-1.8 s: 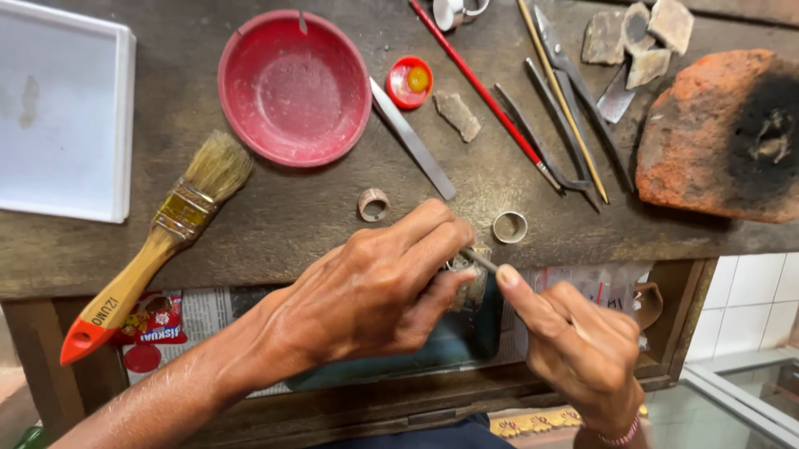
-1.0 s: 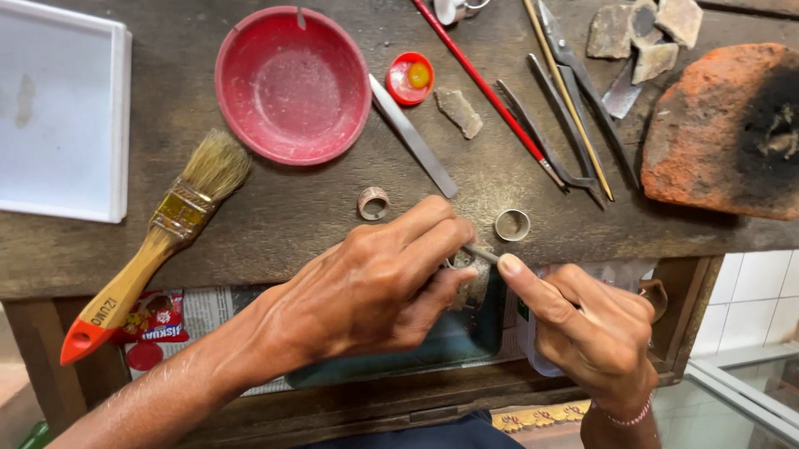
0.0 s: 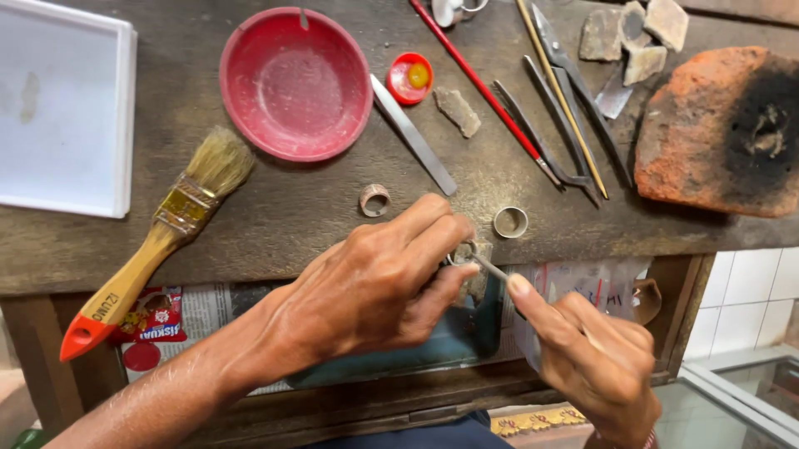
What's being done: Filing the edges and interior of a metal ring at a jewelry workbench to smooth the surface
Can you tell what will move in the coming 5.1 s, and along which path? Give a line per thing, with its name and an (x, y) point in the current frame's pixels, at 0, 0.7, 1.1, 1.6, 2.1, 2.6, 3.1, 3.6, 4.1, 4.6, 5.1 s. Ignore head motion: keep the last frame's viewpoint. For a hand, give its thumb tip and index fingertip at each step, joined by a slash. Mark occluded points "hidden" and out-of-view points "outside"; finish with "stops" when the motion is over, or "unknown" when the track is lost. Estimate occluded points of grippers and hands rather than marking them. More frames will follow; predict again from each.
right hand: (559, 299)/(518, 283) (566, 295)/(519, 279) (548, 290)/(512, 270) (544, 312)/(517, 286) (549, 309)/(519, 291) (536, 298)/(510, 276) (531, 301)/(510, 278) (534, 301)/(509, 279) (535, 307)/(509, 288) (532, 324)/(517, 292) (533, 317)/(510, 291)

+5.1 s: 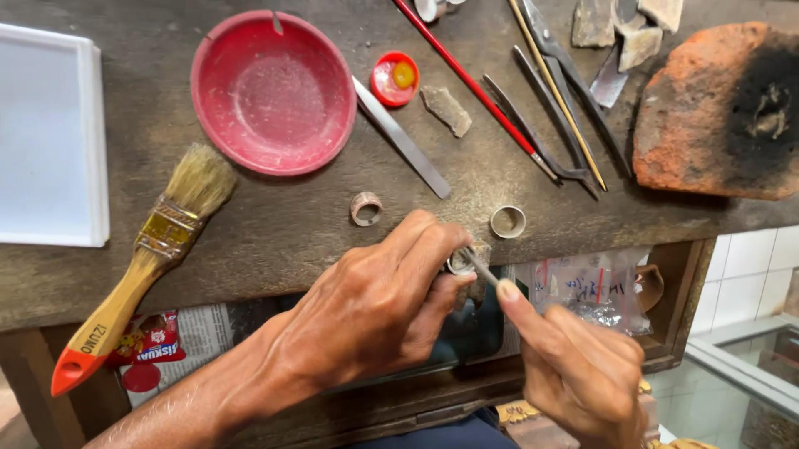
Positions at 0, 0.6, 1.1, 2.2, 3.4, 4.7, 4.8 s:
right hand: (532, 318)/(508, 293) (539, 310)/(512, 292) (544, 318)/(514, 293) (535, 300)/(505, 278) (528, 312)/(507, 287) (532, 323)/(507, 296) (534, 327)/(512, 301)

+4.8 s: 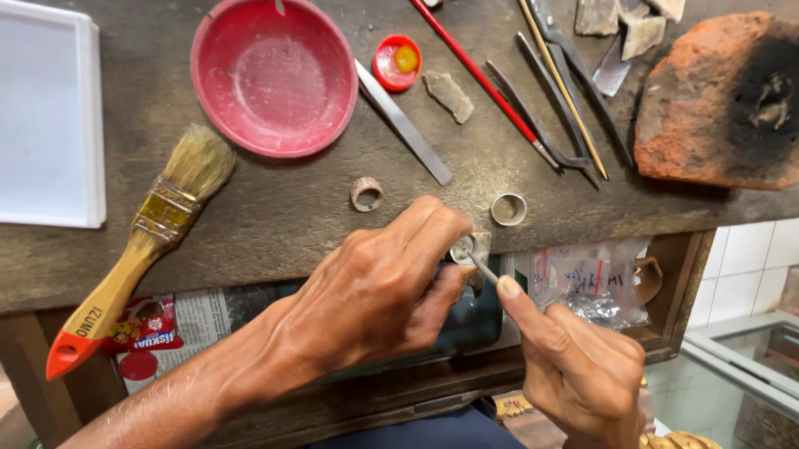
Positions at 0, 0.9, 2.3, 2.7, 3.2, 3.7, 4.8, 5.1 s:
thin metal needle file: (486, 269) (482, 272) (477, 257) (478, 257) (478, 253) (487, 267) (484, 254) (487, 259)
right hand: (532, 314)/(510, 288) (531, 328)/(510, 293) (526, 297)/(501, 272) (525, 300)/(500, 273) (523, 298)/(502, 268) (538, 313)/(514, 283) (529, 289)/(507, 263) (533, 292)/(512, 271)

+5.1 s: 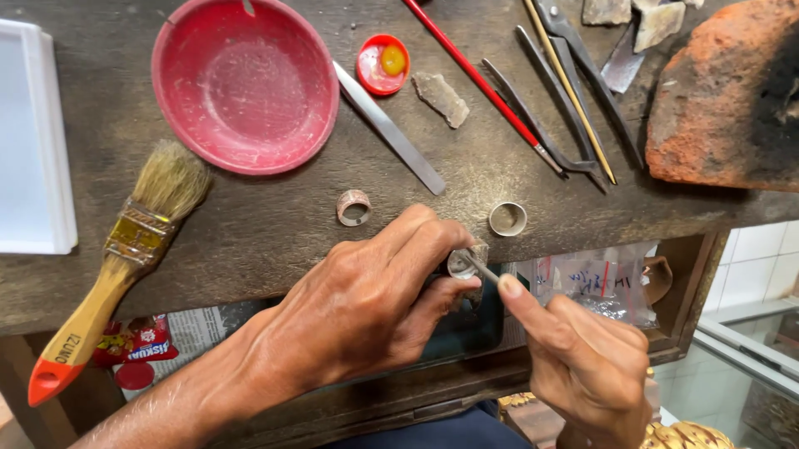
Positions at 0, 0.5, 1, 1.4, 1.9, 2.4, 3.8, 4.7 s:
thin metal needle file: (486, 271) (482, 262) (483, 264) (485, 266) (484, 263) (484, 268) (486, 267) (530, 263)
left hand: (462, 280)/(458, 254) (463, 280)/(464, 250) (461, 278)/(462, 255) (462, 281)/(461, 255) (463, 285)/(462, 256) (461, 281)/(461, 254) (476, 292)/(477, 253) (477, 299)/(475, 265)
right hand: (534, 307)/(512, 285) (519, 301)/(506, 272) (523, 309)/(507, 279) (526, 308)/(508, 281) (530, 296)/(509, 275) (525, 305)/(511, 281) (524, 312)/(511, 281) (548, 308)/(541, 275)

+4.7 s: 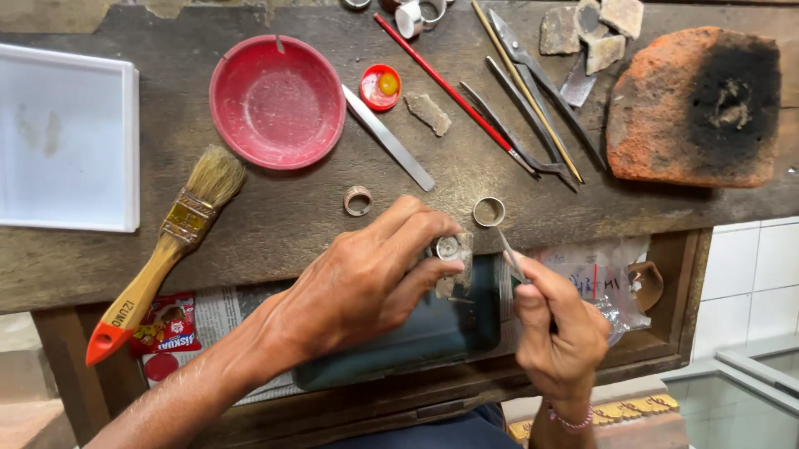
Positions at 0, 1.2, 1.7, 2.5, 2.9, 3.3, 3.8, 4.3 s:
patterned silver ring: (447, 247) (436, 331) (430, 336) (430, 328) (443, 344) (443, 341) (424, 320) (411, 321)
thin metal needle file: (509, 251) (449, 309) (459, 309) (506, 301) (472, 305) (465, 309) (456, 303) (443, 296)
left hand: (456, 266)/(453, 237) (439, 361)/(440, 318) (432, 352)/(445, 324) (431, 354)/(440, 332) (445, 368)/(437, 356) (450, 365)/(438, 312) (428, 340)/(432, 310) (418, 340)/(425, 316)
right hand: (527, 289)/(520, 262) (454, 317)/(454, 310) (455, 316)/(456, 308) (498, 314)/(495, 304) (475, 317)/(482, 310) (473, 321)/(477, 312) (467, 314)/(470, 308) (457, 307)/(459, 303)

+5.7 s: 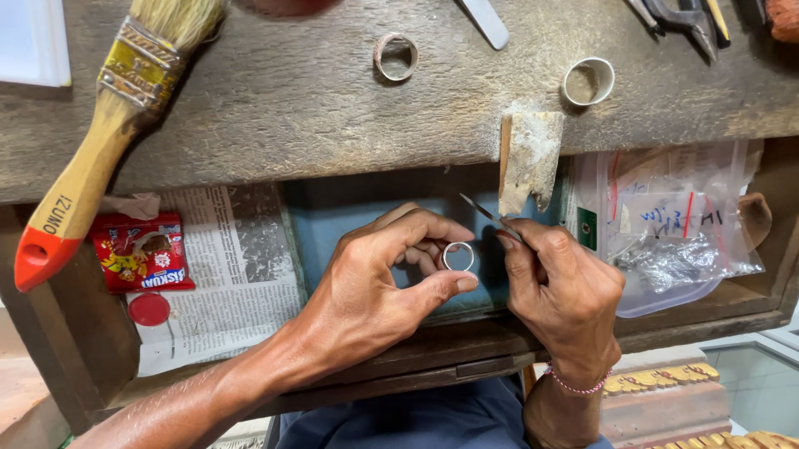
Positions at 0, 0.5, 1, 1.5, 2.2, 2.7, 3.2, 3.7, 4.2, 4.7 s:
left hand: (471, 281)/(469, 244) (466, 285)/(473, 243) (461, 274)/(478, 231) (467, 280)/(481, 238) (466, 284)/(482, 242) (470, 283)/(482, 244) (460, 286)/(485, 245) (457, 289)/(483, 239) (465, 287)/(489, 249) (446, 272)/(474, 220)

